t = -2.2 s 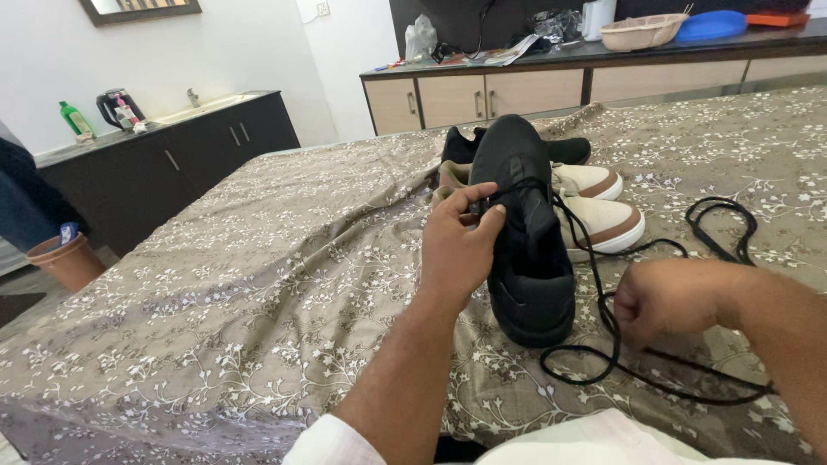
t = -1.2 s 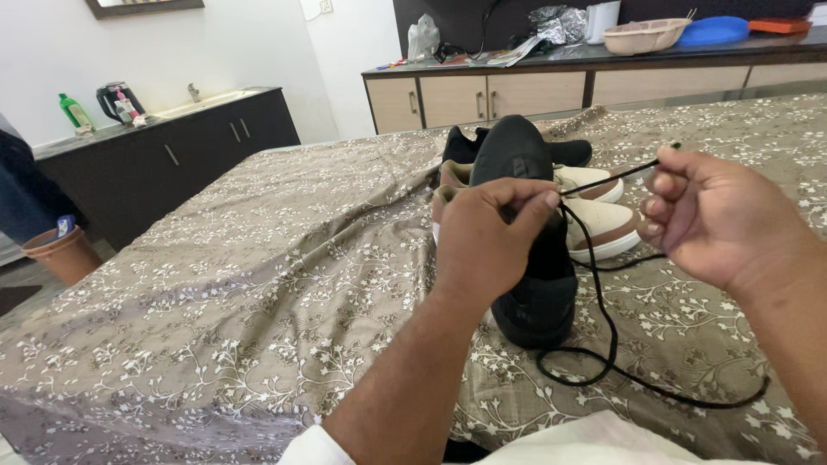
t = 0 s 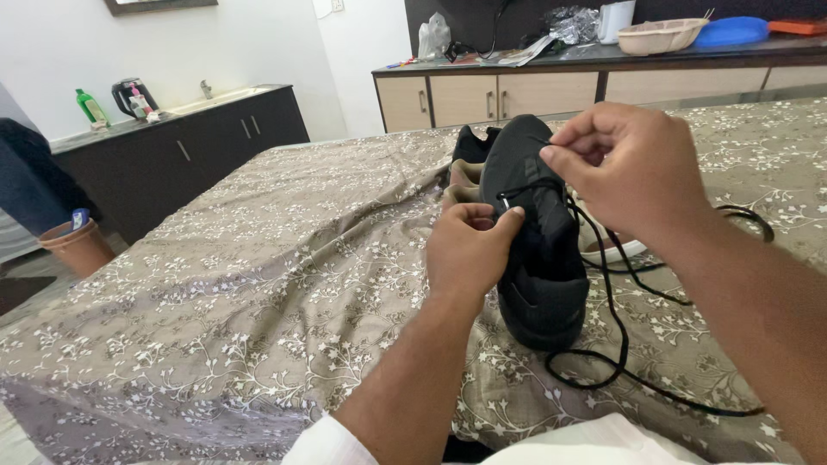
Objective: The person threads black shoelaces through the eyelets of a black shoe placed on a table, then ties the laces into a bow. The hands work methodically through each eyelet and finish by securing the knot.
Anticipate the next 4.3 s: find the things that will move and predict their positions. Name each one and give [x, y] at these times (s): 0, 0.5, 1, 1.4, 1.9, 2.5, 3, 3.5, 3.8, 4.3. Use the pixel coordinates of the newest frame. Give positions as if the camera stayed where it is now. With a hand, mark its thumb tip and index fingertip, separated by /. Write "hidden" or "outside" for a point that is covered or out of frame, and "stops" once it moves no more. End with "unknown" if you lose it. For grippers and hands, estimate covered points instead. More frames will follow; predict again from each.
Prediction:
black shoelace: [581, 226] [559, 225] [557, 225] [556, 226] [572, 216] [568, 208] [561, 203] stops
left hand: [519, 213]/[488, 217] [482, 207]/[499, 229] [484, 210]/[502, 231] [491, 212]/[492, 212] [437, 229]/[460, 217] [487, 223]/[489, 230] [384, 223]/[396, 222] [481, 227]/[479, 237] [411, 229]/[417, 232] [468, 222]/[469, 239]
right hand: [549, 156]/[559, 150] [513, 208]/[519, 201] [508, 216]/[512, 207] [511, 214]/[512, 203] [589, 187]/[595, 170] [654, 173]/[657, 165] [647, 180]/[656, 177] [640, 183]/[648, 179] [627, 195]/[634, 185] [591, 212]/[596, 198]

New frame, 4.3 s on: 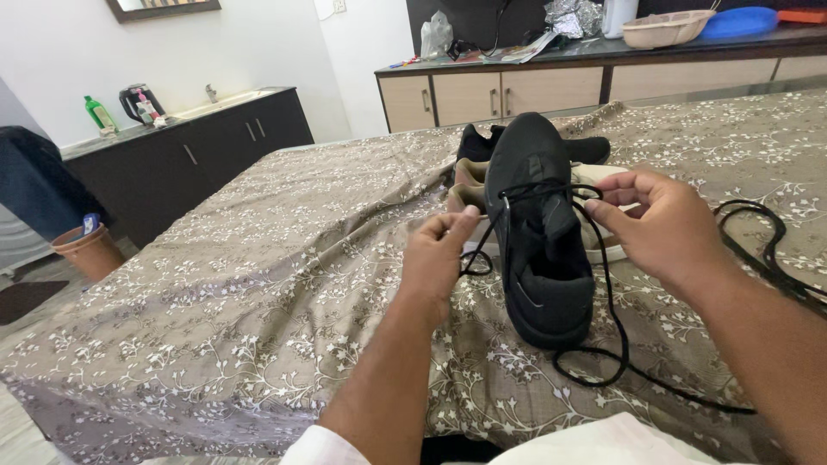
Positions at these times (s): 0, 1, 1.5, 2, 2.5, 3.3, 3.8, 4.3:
left hand: [468, 219]/[470, 236] [440, 255]/[429, 280] [454, 261]/[437, 285] [450, 260]/[434, 282] [393, 253]/[401, 266] [430, 253]/[432, 246] [408, 332]/[393, 331] [319, 286]/[329, 287]
right hand: [591, 206]/[596, 192] [583, 266]/[587, 264] [613, 291]/[605, 282] [761, 215]/[763, 206] [617, 270]/[622, 260] [599, 285]/[602, 283] stops

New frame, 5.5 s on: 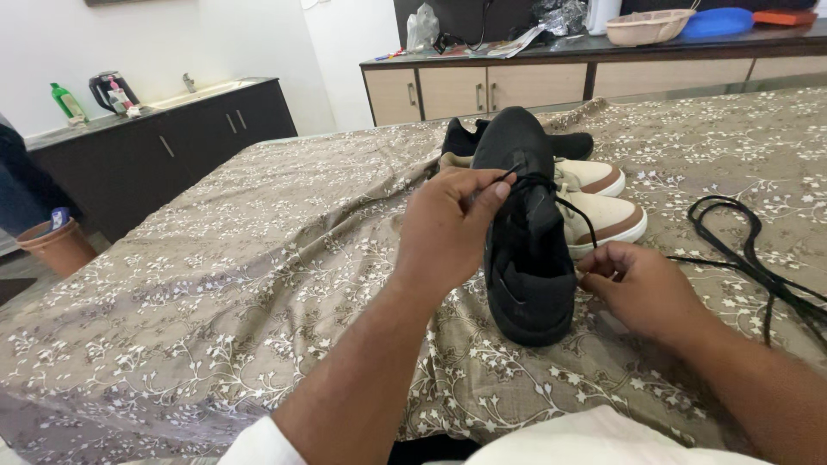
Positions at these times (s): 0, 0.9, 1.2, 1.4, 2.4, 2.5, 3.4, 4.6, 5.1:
black shoelace: [545, 191] [562, 195] [565, 195] [566, 197] [538, 202] [537, 200] [536, 197] [568, 204] [573, 208]
left hand: [503, 187]/[506, 176] [546, 203]/[545, 196] [551, 212]/[543, 208] [557, 209]/[540, 207] [454, 234]/[434, 227] [457, 261]/[432, 243] [433, 208]/[449, 164] [516, 228]/[495, 203] [494, 227]/[452, 182]
right hand: [580, 278]/[583, 274] [580, 215]/[565, 216] [582, 215]/[564, 224] [577, 214]/[562, 223] [620, 193]/[604, 204] [628, 190]/[611, 201] [614, 211]/[608, 213] [656, 200]/[661, 216] [719, 192]/[726, 213]

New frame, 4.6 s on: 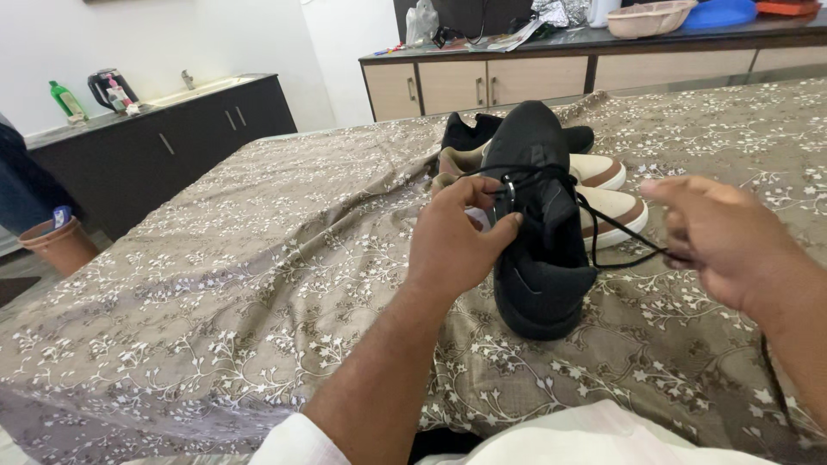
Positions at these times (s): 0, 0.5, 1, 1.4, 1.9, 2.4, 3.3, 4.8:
black shoelace: [569, 196] [574, 200] [578, 214] [587, 231] [584, 221] [587, 229] [553, 192] [568, 215]
left hand: [516, 221]/[494, 195] [494, 220]/[451, 174] [502, 220]/[467, 185] [501, 219]/[472, 188] [547, 206]/[533, 195] [590, 250]/[564, 170] [395, 183]/[403, 179] [519, 220]/[495, 202]
right hand: [658, 192]/[663, 209] [722, 183]/[730, 204] [644, 210]/[622, 252] [609, 277]/[608, 241] [644, 182]/[628, 215] [636, 189]/[598, 199] [638, 202]/[633, 216] [541, 163]/[546, 149]

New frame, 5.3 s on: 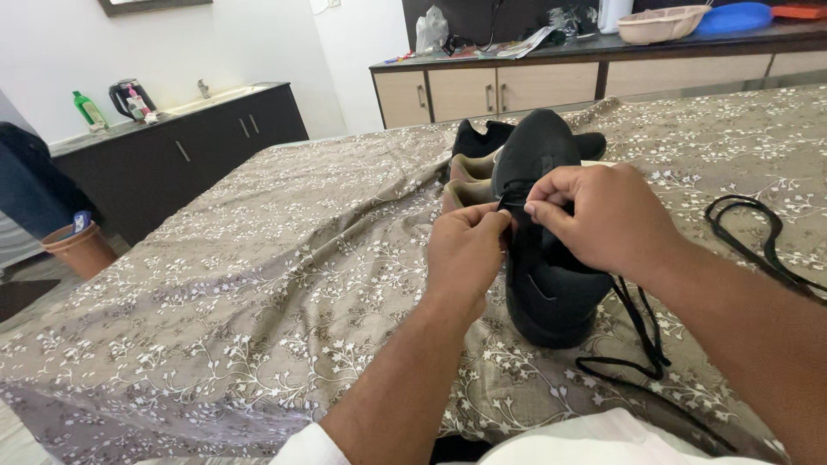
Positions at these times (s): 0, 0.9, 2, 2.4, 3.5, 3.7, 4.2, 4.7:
black shoelace: [569, 220] [565, 218] [563, 223] [567, 221] [566, 203] [565, 200] stops
left hand: [507, 213]/[521, 211] [506, 214]/[518, 210] [516, 223]/[507, 217] [508, 214]/[508, 216] [382, 211]/[405, 223] [511, 235]/[508, 249] [368, 203]/[384, 206] [496, 224]/[499, 240]
right hand: [532, 211]/[537, 201] [526, 207]/[529, 204] [519, 217]/[527, 208] [516, 214]/[520, 200] [569, 257]/[602, 204] [569, 256]/[599, 202] [572, 253]/[606, 206] [573, 255]/[597, 220]

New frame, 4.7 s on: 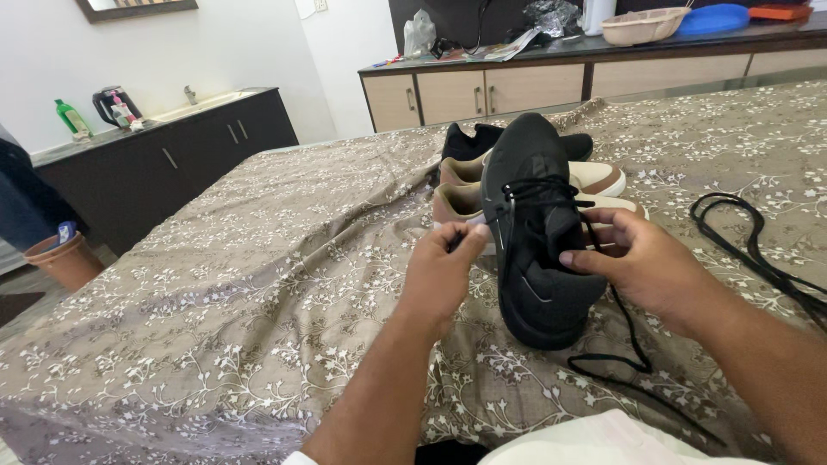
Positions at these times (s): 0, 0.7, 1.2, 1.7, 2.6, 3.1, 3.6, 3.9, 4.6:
black shoelace: [547, 198] [543, 197] [536, 198] [536, 198] [533, 195] [531, 194] [530, 193] [528, 192] [530, 207]
left hand: [483, 227]/[487, 243] [410, 236]/[397, 248] [550, 257]/[469, 180] [523, 245]/[464, 173] [520, 239]/[489, 211] [459, 240]/[454, 245] [379, 259]/[371, 265] [424, 238]/[432, 260] [415, 201]/[436, 213]
right hand: [559, 255]/[582, 220] [563, 253]/[579, 225] [559, 256]/[545, 178] [576, 238]/[581, 206] [598, 234]/[585, 195] [644, 224]/[640, 222] [739, 218]/[748, 190] [661, 216]/[657, 196] [596, 218]/[599, 229]

